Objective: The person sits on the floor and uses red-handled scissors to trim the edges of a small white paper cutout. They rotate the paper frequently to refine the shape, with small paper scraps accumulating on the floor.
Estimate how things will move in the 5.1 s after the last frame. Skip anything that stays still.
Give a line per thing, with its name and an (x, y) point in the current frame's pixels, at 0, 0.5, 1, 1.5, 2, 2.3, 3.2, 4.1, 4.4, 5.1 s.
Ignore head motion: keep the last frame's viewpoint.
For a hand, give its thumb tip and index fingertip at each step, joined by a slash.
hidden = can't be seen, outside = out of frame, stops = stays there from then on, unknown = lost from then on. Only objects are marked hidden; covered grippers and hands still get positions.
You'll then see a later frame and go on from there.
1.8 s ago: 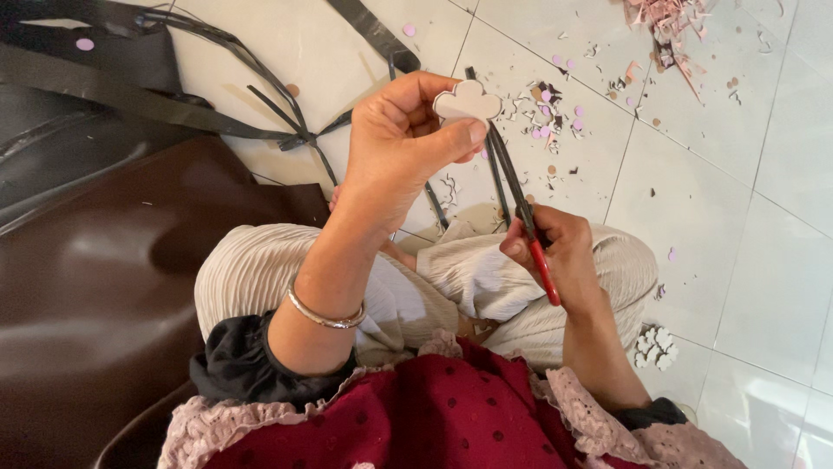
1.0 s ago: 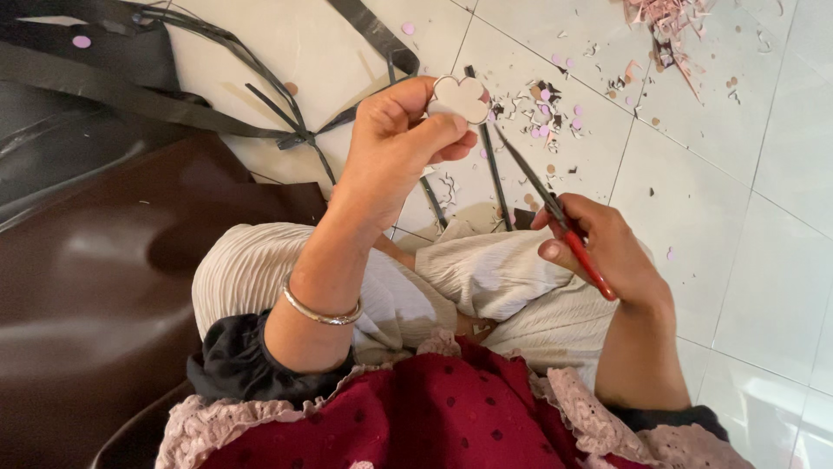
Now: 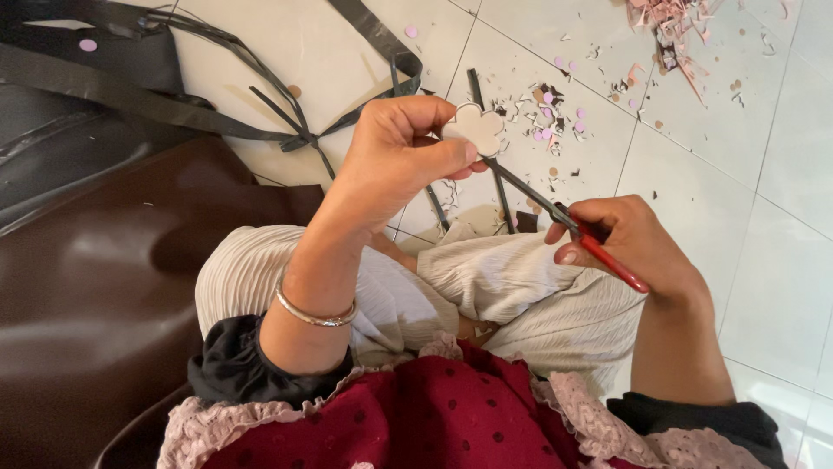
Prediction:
red-handled scissors: (564, 218) (568, 217) (603, 165) (573, 139) (574, 132) (584, 132) (598, 131) (524, 162) (513, 187) (509, 187)
white flower-shaped paper cutout: (474, 132) (474, 138) (475, 117) (482, 128) (480, 130) (448, 101) (507, 138) (463, 124) (478, 122) (481, 128)
left hand: (469, 148)/(475, 141) (470, 154)/(468, 151) (478, 135)/(477, 121) (485, 144)/(476, 151) (488, 136)/(490, 143) (457, 109)/(464, 120) (453, 108)/(472, 127) (475, 118)/(476, 89) (491, 136)/(481, 84) (498, 141)/(480, 92)
right hand: (557, 261)/(556, 242) (559, 261)/(569, 249) (524, 189)/(549, 178) (507, 147)/(530, 143) (508, 153)/(529, 140) (520, 151)/(537, 143) (528, 145)/(552, 139) (496, 183)/(493, 171) (507, 214)/(487, 188) (503, 213)/(492, 219)

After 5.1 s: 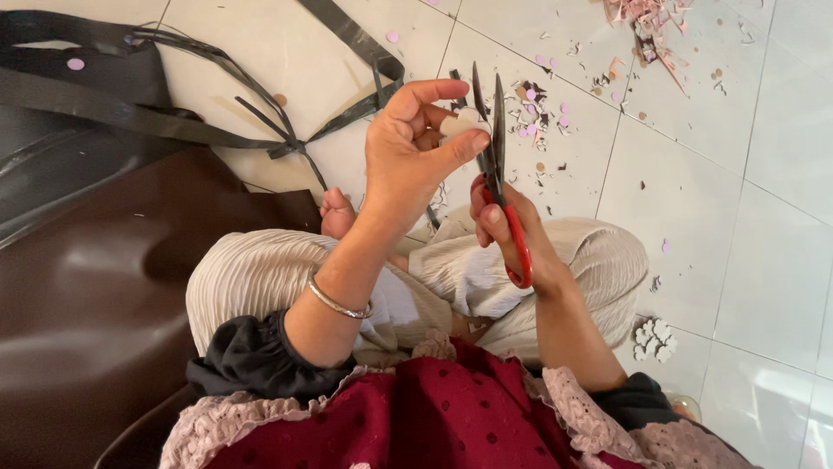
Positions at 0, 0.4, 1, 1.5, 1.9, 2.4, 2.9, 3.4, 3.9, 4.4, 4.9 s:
red-handled scissors: (496, 182) (495, 182) (499, 185) (504, 190) (520, 176) (511, 187) (510, 188) (534, 148) (541, 142) (508, 173) (496, 181)
white flower-shaped paper cutout: (465, 126) (465, 127) (463, 131) (461, 140) (464, 133) (454, 136) (451, 134) (480, 136) (464, 139) (465, 148) (473, 150)
left hand: (481, 138)/(461, 91) (484, 140)/(463, 92) (482, 143)/(454, 106) (480, 148)/(440, 127) (469, 133)/(454, 113) (469, 133)/(457, 107) (468, 133)/(439, 80) (474, 143)/(468, 113) (473, 143)/(462, 130) stops
right hand: (491, 208)/(482, 216) (499, 209)/(488, 220) (507, 214)/(492, 220) (498, 214)/(500, 220) (515, 209)/(497, 187) (508, 221)/(500, 221) (504, 218)/(510, 228) (490, 187)/(495, 175) (501, 166)/(501, 161) (500, 203)/(478, 195) (500, 216)/(468, 206)

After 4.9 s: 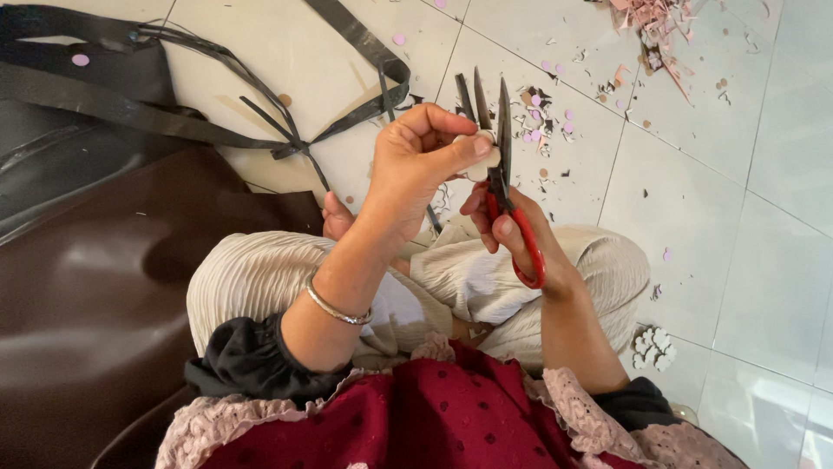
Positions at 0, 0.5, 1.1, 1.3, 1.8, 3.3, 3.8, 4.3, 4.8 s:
red-handled scissors: (500, 186) (503, 191) (511, 200) (514, 200) (513, 202) (568, 162) (546, 170) (534, 204) (524, 222)
white flower-shaped paper cutout: (478, 155) (482, 161) (478, 171) (478, 171) (473, 174) (495, 167) (491, 158) (456, 131) (457, 125)
left hand: (480, 140)/(469, 129) (483, 146)/(472, 136) (483, 158)/(470, 142) (485, 159)/(466, 140) (480, 161)/(447, 145) (475, 160)/(475, 167) (479, 152)/(472, 146) (467, 138)/(471, 105) (471, 139)/(460, 68)
right hand: (502, 222)/(471, 210) (516, 228)/(488, 227) (531, 239)/(516, 239) (527, 243)/(513, 236) (526, 243)/(510, 235) (512, 180)/(534, 177) (492, 188)/(508, 189) (512, 228)/(517, 225) (504, 255)/(517, 249)

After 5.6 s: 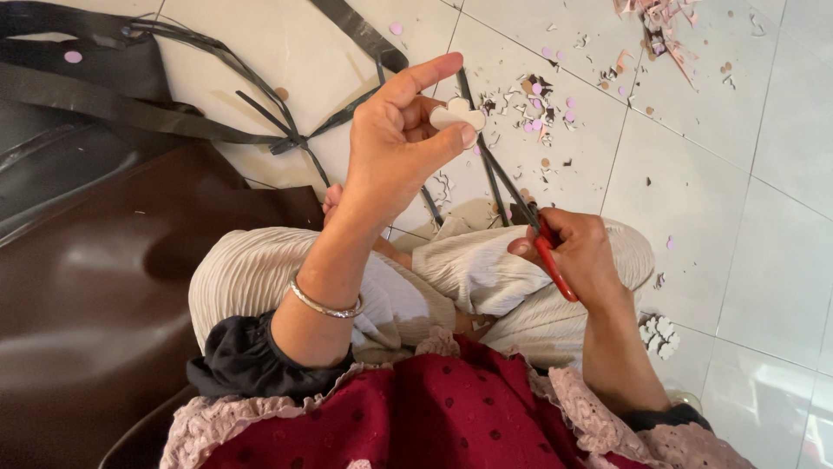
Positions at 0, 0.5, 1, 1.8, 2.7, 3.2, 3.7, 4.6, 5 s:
red-handled scissors: (530, 215) (540, 215) (540, 216) (541, 219) (525, 145) (544, 121) (518, 167) (730, 289) (502, 124)
white flower-shaped paper cutout: (457, 117) (457, 118) (464, 120) (465, 125) (467, 146) (443, 131) (477, 182) hidden hidden
left hand: (468, 131)/(456, 60) (462, 136)/(461, 66) (467, 140)/(460, 65) (470, 143)/(462, 65) (478, 154)/(477, 91) (455, 139)/(450, 97) (468, 177)/(473, 160) (361, 129)/(353, 85) (333, 79)/(313, 43)
right hand: (510, 244)/(536, 245) (525, 252)/(536, 238) (528, 254)/(536, 239) (530, 257)/(538, 241) (488, 159)/(509, 151) (507, 138)/(523, 141) (491, 186)/(512, 178) (710, 297)/(714, 295) (482, 148)/(488, 128)

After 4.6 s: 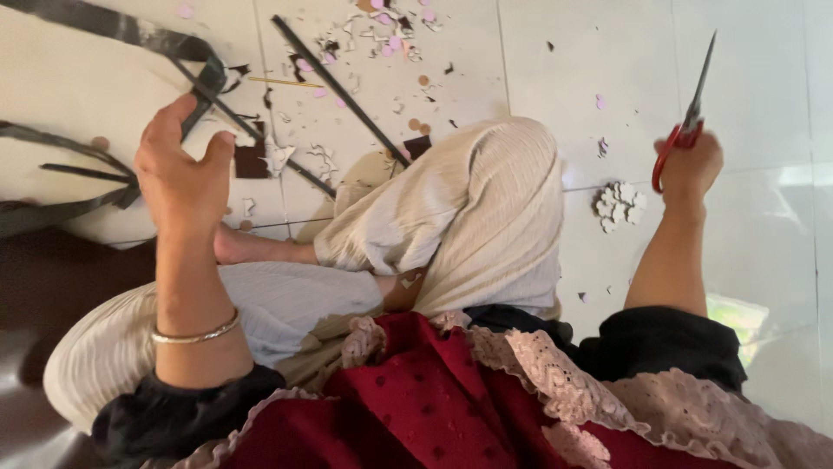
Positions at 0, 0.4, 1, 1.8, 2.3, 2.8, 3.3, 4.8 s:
red-handled scissors: (690, 120) (368, 63) (302, 129) (388, 52) (385, 66) (357, 99) (353, 105) (358, 107)
white paper scrap with drawn flower outline: (279, 156) (279, 156) (263, 144) (322, 79) (311, 77) (227, 62) (267, 72) (265, 74)
left hand: (223, 140)/(187, 99) (161, 103)/(116, 75) (139, 96)/(74, 73) (328, 101)/(328, 103) (332, 90)/(304, 85) (258, 69)/(250, 58) (297, 74)/(293, 63) (289, 77)/(288, 64)
right hand: (673, 137)/(676, 133) (361, 98)/(357, 73) (285, 142)/(295, 124) (358, 94)/(378, 89) (348, 107)/(368, 101) (346, 126)/(354, 126) (345, 128)/(353, 134) (352, 128)/(371, 141)

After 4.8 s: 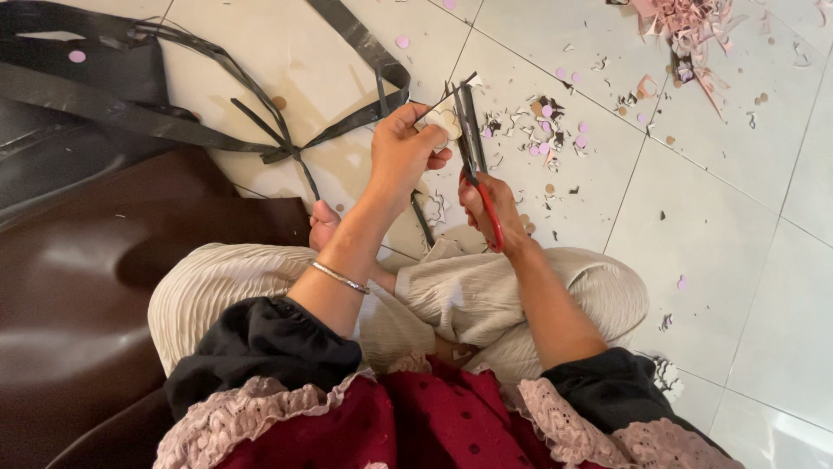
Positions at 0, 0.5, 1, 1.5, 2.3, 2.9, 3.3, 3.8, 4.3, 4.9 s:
red-handled scissors: (474, 169) (476, 171) (476, 164) (477, 166) (472, 167) (474, 165) (477, 162) (480, 162) (482, 160) (494, 170)
white paper scrap with drawn flower outline: (442, 121) (440, 127) (442, 130) (448, 127) (445, 125) (450, 131) (453, 130) (453, 128) (454, 128) (458, 137)
left hand: (445, 124)/(447, 113) (435, 128)/(437, 116) (449, 130)/(448, 115) (459, 130)/(451, 121) (454, 127)/(450, 126) (465, 127)/(458, 128) (466, 129)/(461, 126) (464, 132)/(461, 127) (465, 134)/(458, 128) (464, 147)/(448, 124)
right hand: (461, 184)/(465, 200) (470, 189)/(462, 193) (473, 179)/(466, 195) (475, 182)/(460, 179) (480, 186)/(447, 193) (481, 185)/(450, 191) (485, 187)/(457, 193) (491, 188)/(471, 196) (493, 190)/(477, 196) (520, 202)/(493, 205)

